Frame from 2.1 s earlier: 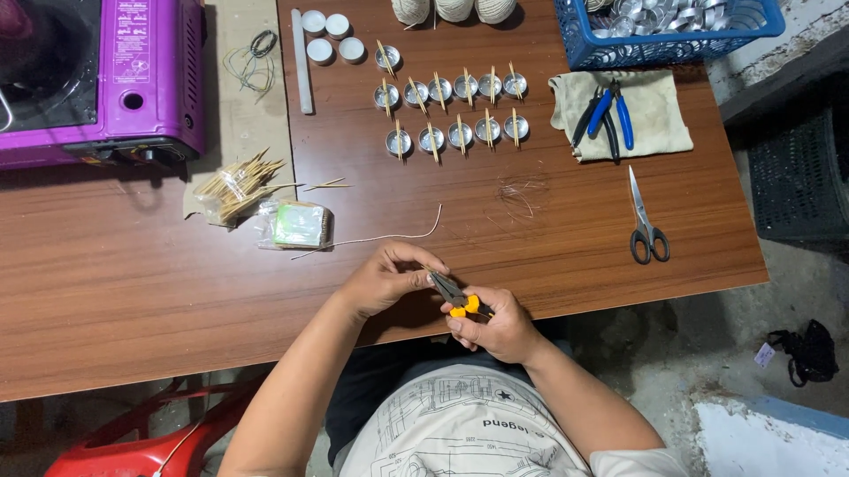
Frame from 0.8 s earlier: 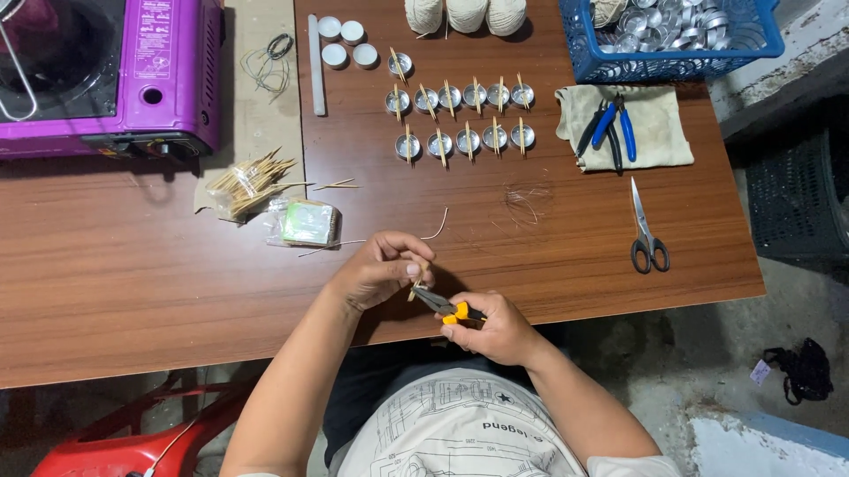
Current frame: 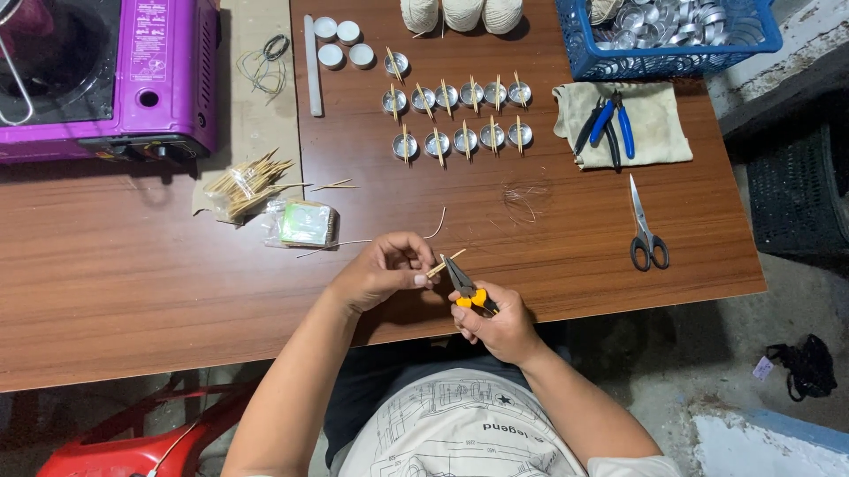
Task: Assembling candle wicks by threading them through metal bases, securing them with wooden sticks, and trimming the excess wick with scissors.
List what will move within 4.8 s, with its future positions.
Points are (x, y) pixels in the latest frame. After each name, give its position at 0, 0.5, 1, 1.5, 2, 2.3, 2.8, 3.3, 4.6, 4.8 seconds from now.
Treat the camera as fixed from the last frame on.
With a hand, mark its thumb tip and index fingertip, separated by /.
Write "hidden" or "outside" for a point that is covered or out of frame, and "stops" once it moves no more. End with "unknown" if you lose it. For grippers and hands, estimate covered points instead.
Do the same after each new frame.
yellow-handled needle-nose pliers: (471, 297) (465, 299) (457, 304) (456, 304) (469, 295) (469, 294) (495, 283) (583, 234) stops
wooden stick holder with wick: (444, 264) (438, 267) (435, 273) (415, 272) (444, 261) (446, 258) (423, 236) (433, 236) (453, 250) (451, 255)
left hand: (430, 284)/(433, 265) (450, 291)/(450, 276) (369, 243)/(443, 241) (394, 269)/(411, 260) (428, 277)/(428, 266) (445, 276)/(447, 258) (429, 248)/(426, 234) (434, 248)/(426, 232) (451, 265)/(445, 253) (450, 272)/(447, 258)
right hand: (454, 311)/(451, 306) (448, 316)/(449, 314) (441, 319)/(453, 327) (441, 319)/(448, 318) (450, 308)/(447, 305) (451, 306)/(448, 301) (485, 299)/(478, 282) (575, 246)/(589, 221) (453, 252)/(448, 248) (452, 254)/(446, 255)

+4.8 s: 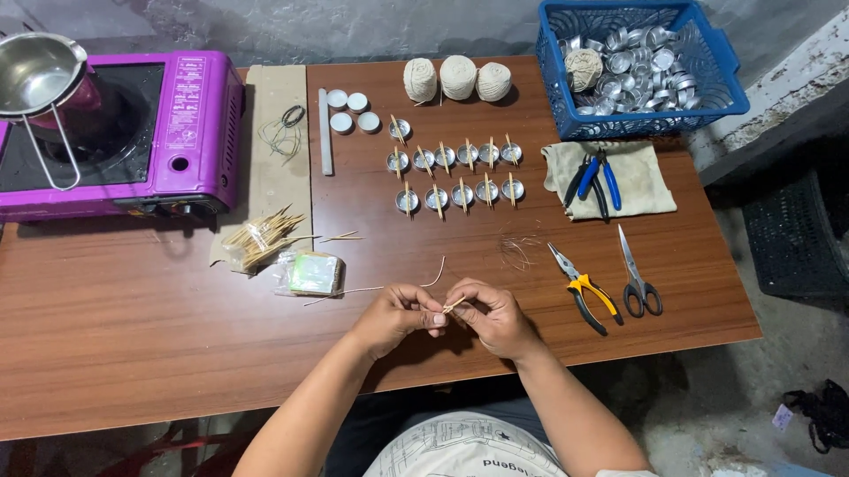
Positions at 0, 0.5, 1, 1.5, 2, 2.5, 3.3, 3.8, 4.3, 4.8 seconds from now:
left hand: (449, 323)/(446, 310) (445, 317)/(443, 305) (444, 307)/(441, 300) (450, 308)/(449, 298) (447, 310)/(449, 302) (443, 312)/(445, 306) (443, 298)/(443, 290) (449, 305)/(450, 296) (453, 307)/(458, 299) (459, 315)/(464, 315)
right hand: (449, 306)/(445, 308) (464, 286)/(458, 286) (464, 290)/(460, 286) (465, 290)/(462, 292) (458, 297)/(450, 296) (454, 302)/(447, 305) (455, 300)/(450, 284) (458, 297)/(451, 293) (461, 294)/(457, 293) (623, 72)/(623, 58)

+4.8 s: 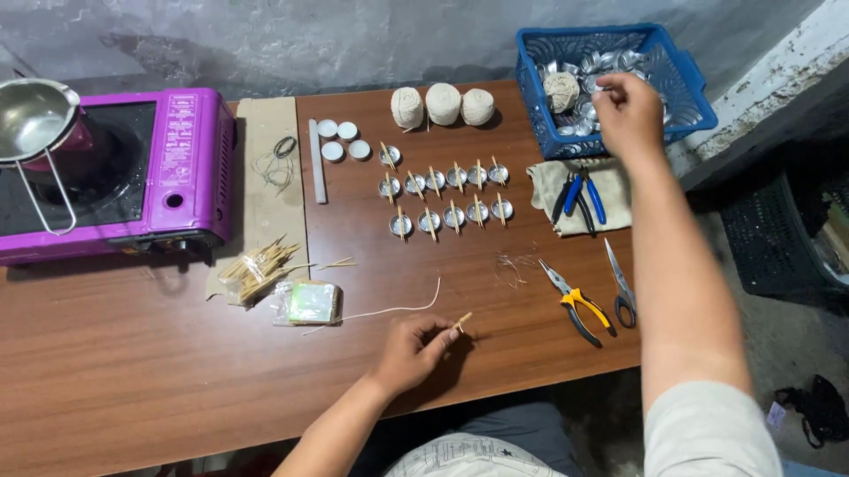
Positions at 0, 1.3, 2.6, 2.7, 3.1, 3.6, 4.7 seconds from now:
wooden stick holder with wick: (459, 325) (458, 325) (397, 284) (396, 280) (424, 149) (411, 151) (417, 153)
aluminium tealight cup: hidden (536, 66) (419, 151) stops
left hand: (457, 334)/(462, 333) (455, 332)/(456, 331) (405, 292)/(405, 288) (404, 289)/(400, 278) (425, 309)/(421, 301) (423, 312)/(420, 305) (418, 313)/(413, 310)
right hand: (598, 95)/(597, 82) (531, 68)/(529, 67) (404, 305)/(395, 303) (400, 305)/(391, 308) (428, 164)/(430, 173) (409, 161)/(420, 168) (483, 254)/(489, 277)

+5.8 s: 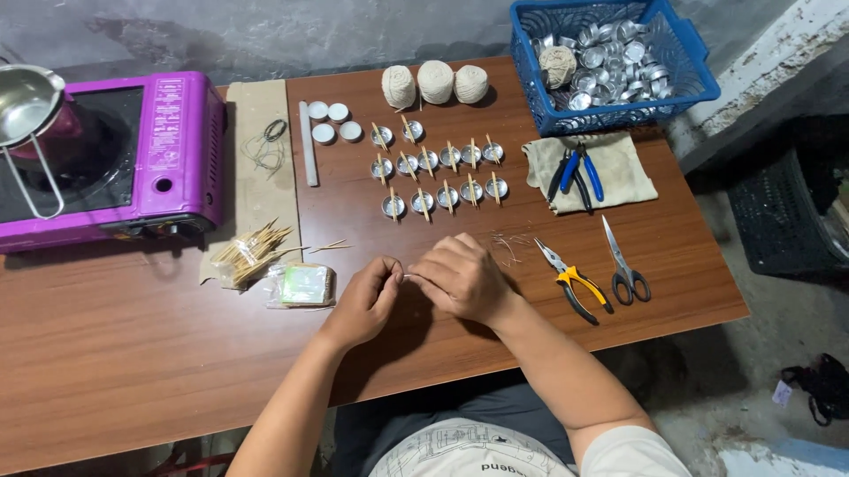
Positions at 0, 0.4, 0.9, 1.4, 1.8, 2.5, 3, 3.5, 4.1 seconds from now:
black-handled scissors: (622, 266) (622, 266) (624, 267) (625, 267) (624, 271) (640, 280) (454, 330) (438, 326) (439, 326)
right hand: (409, 275)/(412, 272) (407, 273)/(408, 277) (579, 210)/(582, 215) (638, 283)/(640, 266) (637, 295)/(633, 271) (604, 306)/(605, 283) (448, 352)/(443, 347) (432, 345)/(428, 341) (431, 348)/(430, 343)

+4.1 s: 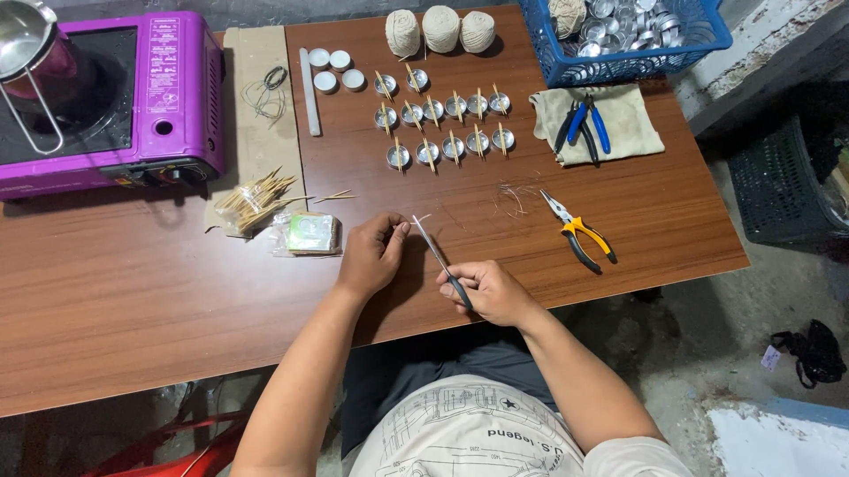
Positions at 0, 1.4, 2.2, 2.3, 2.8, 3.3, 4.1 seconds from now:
black-handled scissors: (447, 272) (467, 266) (466, 266) (465, 268) (665, 207) (654, 214) (633, 190)
long white wick string: (407, 224) (376, 226) stops
pair of wooden toothpicks: (333, 196) (333, 196) (333, 196) (333, 196) (333, 196) (344, 204) (381, 189)
left hand: (406, 224)/(409, 226) (384, 368)/(340, 410) unknown
right hand: (440, 292)/(437, 288) (456, 282)/(449, 277) (457, 285)/(449, 279) (462, 290)/(454, 280) (646, 222)/(674, 205) (645, 231)/(660, 221) (619, 214)/(618, 207)

